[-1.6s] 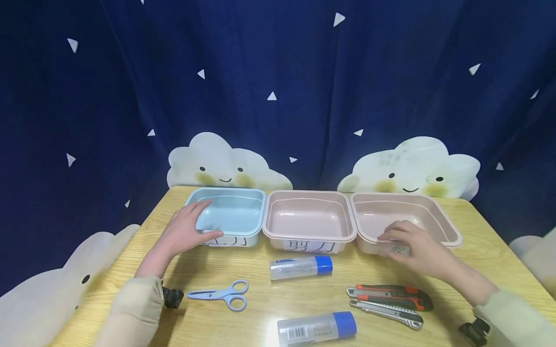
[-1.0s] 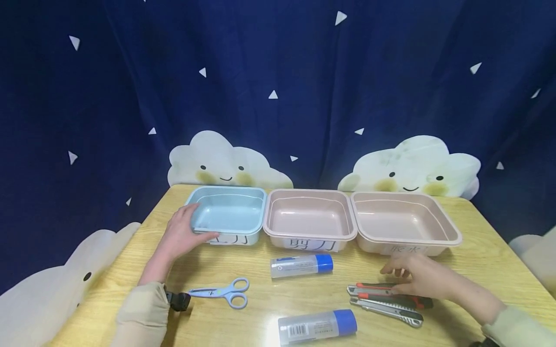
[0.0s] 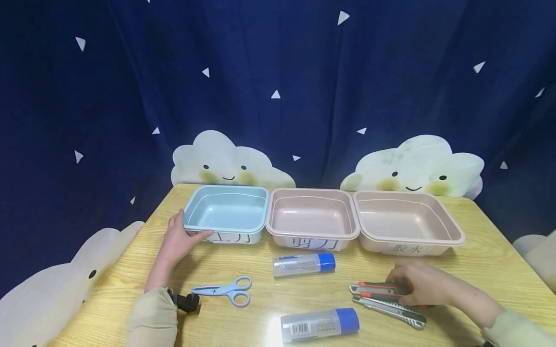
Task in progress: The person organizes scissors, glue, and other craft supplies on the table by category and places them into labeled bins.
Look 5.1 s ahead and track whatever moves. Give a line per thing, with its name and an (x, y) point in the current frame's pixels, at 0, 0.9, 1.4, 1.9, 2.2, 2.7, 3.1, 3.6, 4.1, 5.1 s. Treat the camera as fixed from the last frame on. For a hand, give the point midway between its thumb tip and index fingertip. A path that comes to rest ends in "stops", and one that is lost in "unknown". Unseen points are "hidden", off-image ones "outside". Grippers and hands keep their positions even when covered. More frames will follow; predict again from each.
orange and black utility knife: (391, 292) (358, 269) (333, 249) (305, 234) (293, 228) (275, 218) (264, 215) (252, 209) (239, 206) (232, 217)
right hand: (394, 293) (371, 267) (344, 249) (317, 235) (304, 228) (285, 219) (275, 214) (261, 210) (249, 208) (239, 216)

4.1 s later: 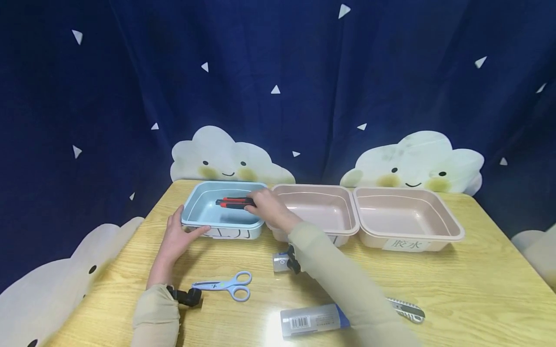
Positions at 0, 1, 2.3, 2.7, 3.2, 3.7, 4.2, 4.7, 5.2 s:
orange and black utility knife: (239, 202) (231, 214) (231, 221) stops
right hand: (248, 205) (239, 212) (276, 221) (302, 230) (327, 242) (349, 265) (359, 283) (374, 301) (395, 308)

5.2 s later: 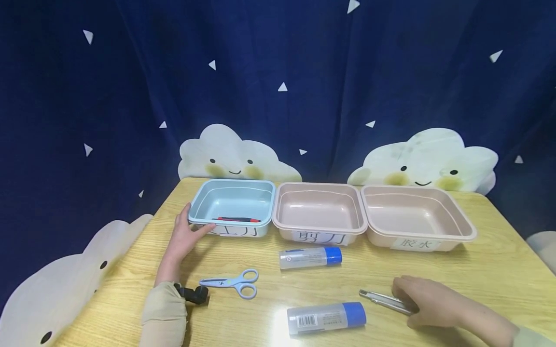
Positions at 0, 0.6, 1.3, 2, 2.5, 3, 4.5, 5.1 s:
silver utility knife: (396, 305) (380, 283) (334, 249) (293, 223) (269, 211) (254, 207) hidden hidden
right hand: (404, 309) (390, 286) (347, 248) (304, 222) (280, 211) (265, 209) (245, 217) (242, 239)

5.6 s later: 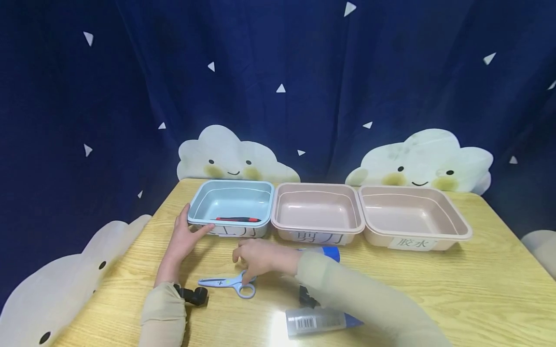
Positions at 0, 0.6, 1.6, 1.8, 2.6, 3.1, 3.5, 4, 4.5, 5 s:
light blue scissors: (230, 282) (232, 280) (259, 247) (269, 239) (301, 219) (312, 210) (318, 208) (317, 213) (318, 218) (319, 223)
right hand: (241, 273) (247, 275) (274, 243) (282, 236) (312, 215) (323, 209) (328, 208) (329, 212) stops

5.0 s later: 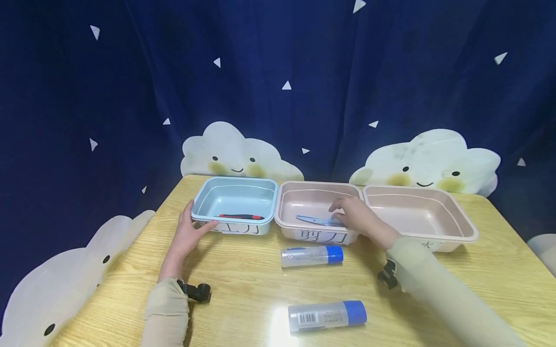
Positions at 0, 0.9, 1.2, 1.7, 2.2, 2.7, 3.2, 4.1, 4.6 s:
clear glue bottle with blue cap: (312, 256) (312, 256) (312, 256) (312, 255) (315, 255) (334, 245) (362, 235) (397, 218) (404, 215)
right hand: (333, 213) (315, 248) (309, 257) (308, 257) (312, 255) (333, 242) (364, 233) (402, 218) (407, 214)

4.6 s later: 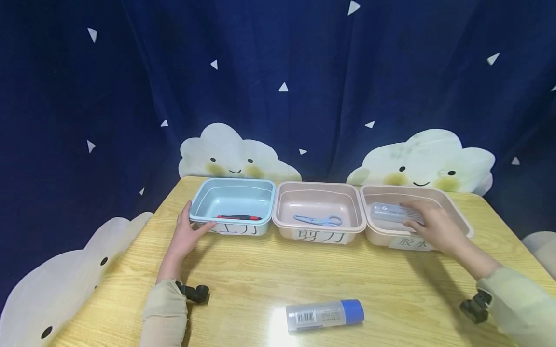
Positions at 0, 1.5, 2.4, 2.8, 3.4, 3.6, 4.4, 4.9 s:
clear glue bottle with blue cap: (325, 314) (325, 314) (325, 314) (325, 314) (325, 314) (325, 314) (325, 315) (335, 287)
right hand: (404, 213) (395, 219) (378, 219) (357, 239) (323, 297) (322, 305) (315, 318) (326, 290)

